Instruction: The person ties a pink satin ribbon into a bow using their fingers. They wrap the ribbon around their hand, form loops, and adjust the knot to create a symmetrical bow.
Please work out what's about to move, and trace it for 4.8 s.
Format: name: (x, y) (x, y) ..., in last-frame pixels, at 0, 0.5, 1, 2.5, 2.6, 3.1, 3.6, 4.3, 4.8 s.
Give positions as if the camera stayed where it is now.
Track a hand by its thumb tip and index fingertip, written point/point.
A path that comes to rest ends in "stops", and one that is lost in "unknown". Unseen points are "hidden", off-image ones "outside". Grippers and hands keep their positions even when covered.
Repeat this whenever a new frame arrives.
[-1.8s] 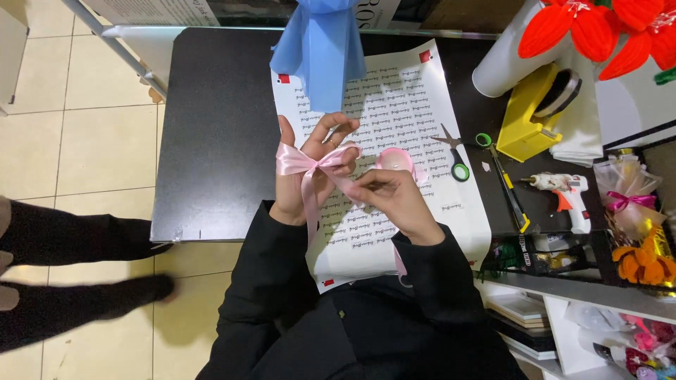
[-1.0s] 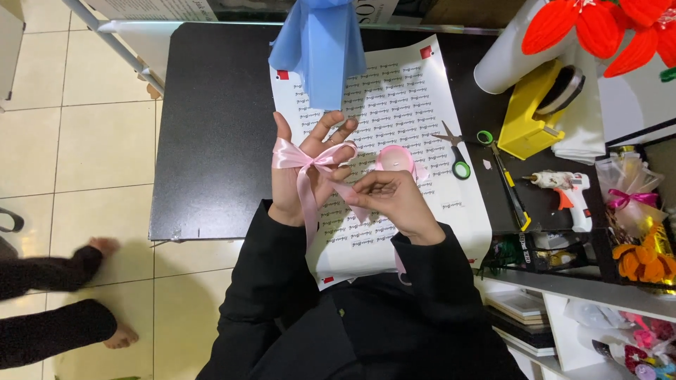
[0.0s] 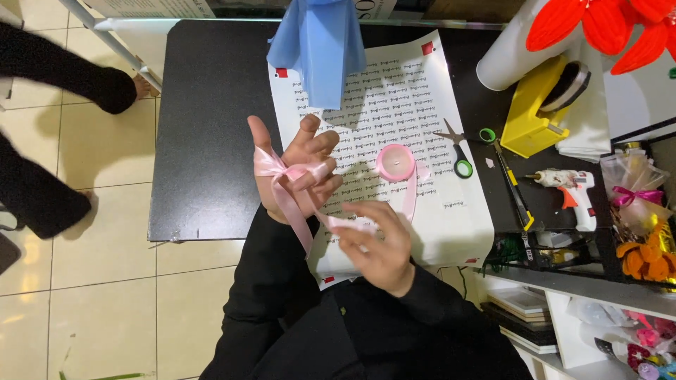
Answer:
pink satin ribbon bow: (288, 172) (300, 164) (319, 167) (324, 165) (324, 164) (323, 164) (321, 156) (314, 142) (319, 145)
left hand: (249, 123)/(303, 122) (247, 121)/(322, 117) (272, 122)/(342, 117) (271, 127)/(333, 102) (271, 128)/(332, 103) (272, 127)/(325, 101) (270, 122)/(329, 98) (259, 113)/(335, 90) (270, 108)/(338, 92)
right hand: (343, 231)/(334, 230) (364, 200)/(361, 201) (310, 211)/(317, 193) (308, 219)/(316, 216) (306, 217)/(314, 215) (311, 219)/(319, 214) (313, 222)/(318, 210) (330, 190)/(332, 167) (346, 194)/(341, 185)

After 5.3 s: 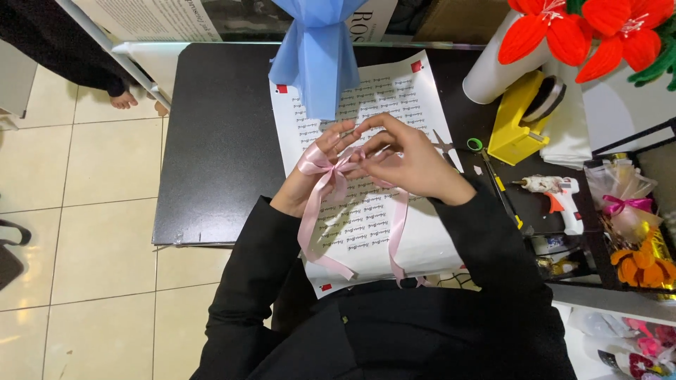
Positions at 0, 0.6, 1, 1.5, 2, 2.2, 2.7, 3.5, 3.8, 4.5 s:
pink satin ribbon bow: (334, 168) (347, 163) (349, 151) (351, 154) (350, 157) (352, 158) (355, 159) (356, 158) (361, 151) (359, 170)
left hand: (336, 136)/(353, 122) (345, 153)/(345, 135) (331, 195)/(337, 142) (356, 138)/(363, 140) (350, 139)/(357, 133) (354, 139)/(359, 129) (341, 136)/(349, 125) (349, 142)/(353, 135) (327, 150)/(334, 132) (356, 167)/(354, 164)
right hand: (363, 170)/(353, 130) (375, 142)/(374, 130) (375, 125)/(379, 116) (367, 124)/(355, 111) (362, 146)/(356, 126) (363, 146)/(360, 136) (380, 139)/(371, 118) (354, 169)/(355, 143) (364, 153)/(368, 148) (353, 165)/(358, 153)

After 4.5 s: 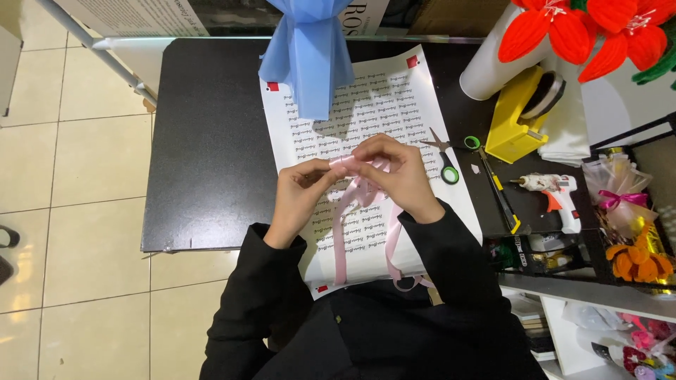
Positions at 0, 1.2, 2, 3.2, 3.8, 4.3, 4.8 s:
left hand: (350, 172)/(348, 168) (333, 163)/(341, 164) (345, 181)/(339, 152) (339, 186)/(355, 183) (346, 182)/(348, 177) (340, 185)/(347, 170) (360, 210)/(345, 168)
right hand: (347, 169)/(353, 157) (371, 163)/(379, 165) (367, 167)/(367, 169) (362, 184)/(362, 177) (368, 179)/(364, 179) (372, 179)/(362, 173) (368, 180)/(348, 167)

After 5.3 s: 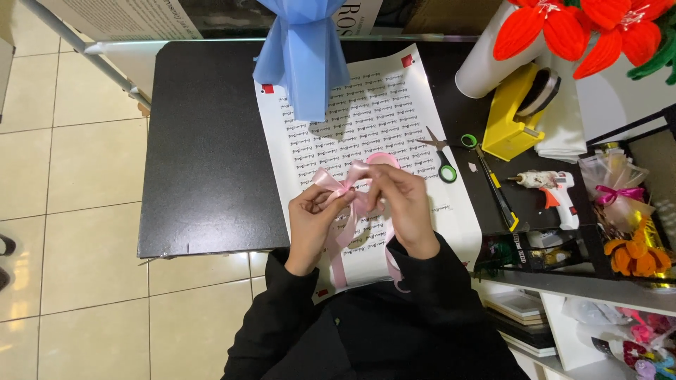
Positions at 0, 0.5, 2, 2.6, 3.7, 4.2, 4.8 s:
pink satin ribbon bow: (346, 189) (335, 207) (339, 201) (337, 201) (342, 207) (329, 196) (337, 198)
left hand: (355, 195)/(345, 187) (339, 209)/(333, 199) (339, 212)/(336, 201) (337, 205)/(330, 192) (339, 207)/(333, 188) (328, 195)/(319, 178) (341, 204)/(337, 196)
right hand: (377, 175)/(359, 174) (364, 231)/(363, 216) (355, 210)/(349, 207) (350, 208)/(346, 206) (367, 209)/(360, 170) (377, 201)/(377, 196) (357, 180)/(359, 165)

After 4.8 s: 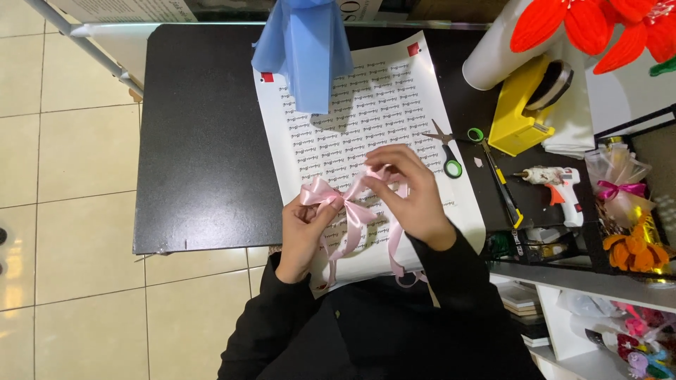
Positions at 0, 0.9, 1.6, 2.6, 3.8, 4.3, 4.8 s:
left hand: (345, 204)/(341, 195) (352, 208)/(337, 183) (350, 204)/(343, 202) (350, 206)/(342, 198) (342, 197)/(337, 202) (343, 198)/(338, 198) (332, 198)/(330, 194)
right hand: (363, 180)/(366, 165) (367, 197)/(371, 187) (360, 215)/(360, 205) (351, 203)/(348, 201) (348, 220)/(344, 208) (350, 218)/(342, 208) (358, 216)/(349, 206)

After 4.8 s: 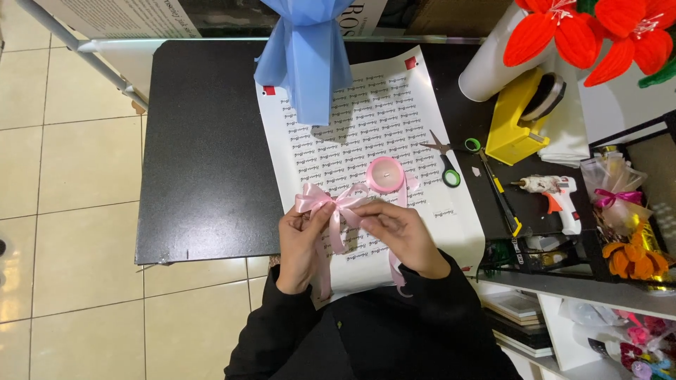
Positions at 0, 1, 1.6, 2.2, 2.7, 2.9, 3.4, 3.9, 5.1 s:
pink satin ribbon bow: (334, 203) (341, 209) (353, 215) (350, 191) (350, 196) (348, 194) (336, 190) (332, 195) (337, 193)
left hand: (333, 207)/(330, 202) (338, 209)/(335, 210) (355, 226)/(345, 192) (315, 196)/(326, 184) (354, 205)/(343, 188) (353, 196)/(348, 186) (335, 188)/(333, 185) (330, 192)/(325, 204) (339, 197)/(330, 189)
right hand: (358, 224)/(349, 214) (367, 253)/(350, 208) (354, 216)/(351, 204) (352, 183)/(353, 180) (354, 196)/(345, 177) (354, 191)/(345, 176) (361, 217)/(360, 204) (340, 224)/(335, 229) (381, 193)/(375, 178)

